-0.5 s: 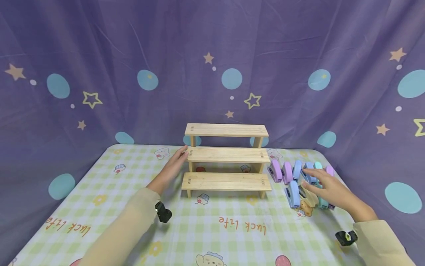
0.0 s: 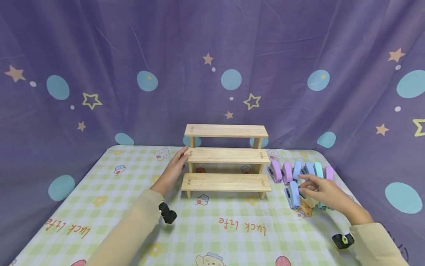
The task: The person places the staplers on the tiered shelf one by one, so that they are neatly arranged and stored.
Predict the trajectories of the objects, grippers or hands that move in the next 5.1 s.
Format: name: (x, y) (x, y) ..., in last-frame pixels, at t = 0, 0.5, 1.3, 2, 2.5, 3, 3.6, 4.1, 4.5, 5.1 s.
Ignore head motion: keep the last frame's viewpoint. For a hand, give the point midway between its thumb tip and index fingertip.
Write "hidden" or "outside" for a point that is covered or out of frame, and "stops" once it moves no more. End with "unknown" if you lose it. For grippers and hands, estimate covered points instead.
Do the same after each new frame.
light blue stapler: (293, 195) (293, 195) (292, 195) (293, 195) (293, 191) (294, 178) (283, 163) (260, 152) (242, 146) (222, 133)
right hand: (294, 183) (292, 187) (288, 195) (289, 200) (291, 195) (293, 182) (281, 169) (259, 157) (238, 151) (218, 139)

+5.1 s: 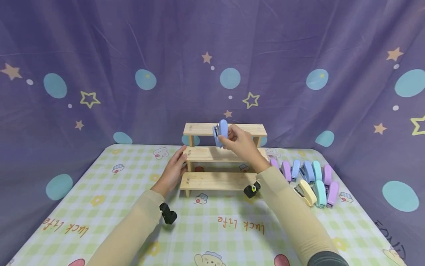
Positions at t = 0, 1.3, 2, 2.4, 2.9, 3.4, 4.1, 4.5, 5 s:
light blue stapler: (221, 132) (206, 121) stops
right hand: (217, 138) (201, 124) (199, 124) (200, 122) (203, 123) (218, 128) (244, 142) (266, 153) (289, 165)

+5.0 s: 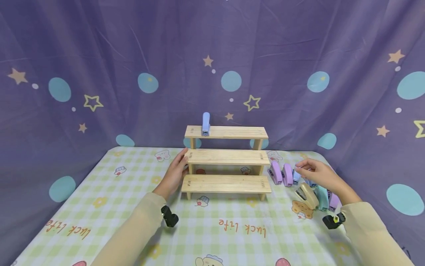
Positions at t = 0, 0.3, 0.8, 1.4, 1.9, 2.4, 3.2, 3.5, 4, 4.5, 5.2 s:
cream yellow stapler: (307, 196) (307, 196) (307, 196) (307, 197) (307, 198) (306, 199) (301, 191) (299, 183) (289, 171) (276, 158) (255, 144)
right hand: (291, 168) (299, 175) (302, 184) (302, 190) (302, 197) (304, 204) (300, 197) (296, 190) (286, 175) (272, 162) (250, 148)

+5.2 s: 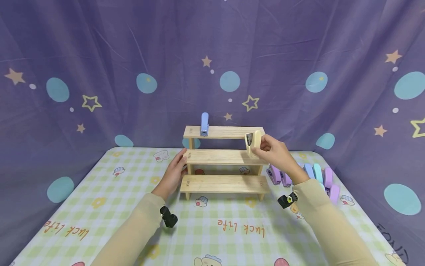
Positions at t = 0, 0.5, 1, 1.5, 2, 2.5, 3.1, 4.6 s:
cream yellow stapler: (254, 144) (239, 132) (231, 124) (226, 124) stops
right hand: (249, 148) (235, 137) (227, 130) (222, 128) (220, 128) (219, 128) (219, 127) (247, 141)

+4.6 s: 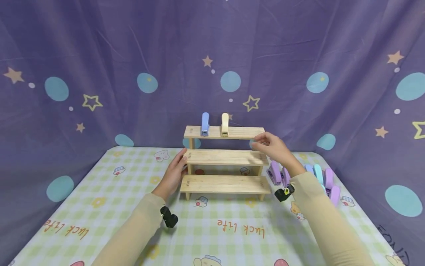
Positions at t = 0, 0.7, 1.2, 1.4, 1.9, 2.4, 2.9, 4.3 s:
purple stapler: (274, 173) (274, 173) (275, 173) (275, 173) (274, 174) (273, 174) (274, 172) (270, 135)
right hand: (248, 142) (269, 159) (272, 167) (272, 169) (270, 175) (269, 178) (272, 175) (269, 139)

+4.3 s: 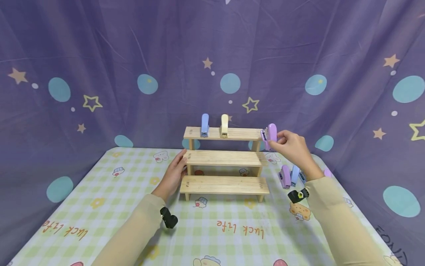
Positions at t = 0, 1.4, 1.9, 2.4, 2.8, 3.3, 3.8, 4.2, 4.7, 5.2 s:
purple stapler: (269, 136) (244, 126) stops
right hand: (268, 140) (240, 130) (239, 129) (238, 129) (239, 128) (242, 129) (257, 139) (271, 151) (279, 164) (282, 171)

